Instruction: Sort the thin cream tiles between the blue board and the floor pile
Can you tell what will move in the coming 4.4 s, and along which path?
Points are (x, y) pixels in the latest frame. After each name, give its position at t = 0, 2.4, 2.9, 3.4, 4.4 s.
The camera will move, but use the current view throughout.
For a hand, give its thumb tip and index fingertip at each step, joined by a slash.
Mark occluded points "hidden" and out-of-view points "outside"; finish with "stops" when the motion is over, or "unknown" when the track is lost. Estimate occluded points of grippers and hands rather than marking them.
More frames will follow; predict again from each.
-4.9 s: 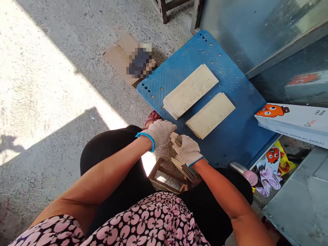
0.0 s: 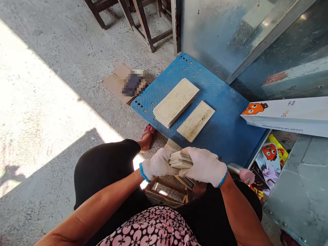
third bundle of thin cream tiles: (196, 121) (200, 120) (200, 120) (199, 124) (155, 197)
left hand: (180, 175)/(181, 167) (185, 127)/(183, 122) (193, 131)/(190, 128) unknown

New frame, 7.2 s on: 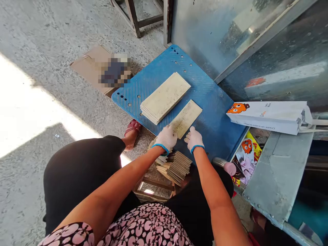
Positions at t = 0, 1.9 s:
fourth bundle of thin cream tiles: (185, 119) (191, 124)
left hand: (175, 136)/(174, 128) (187, 130)/(178, 132)

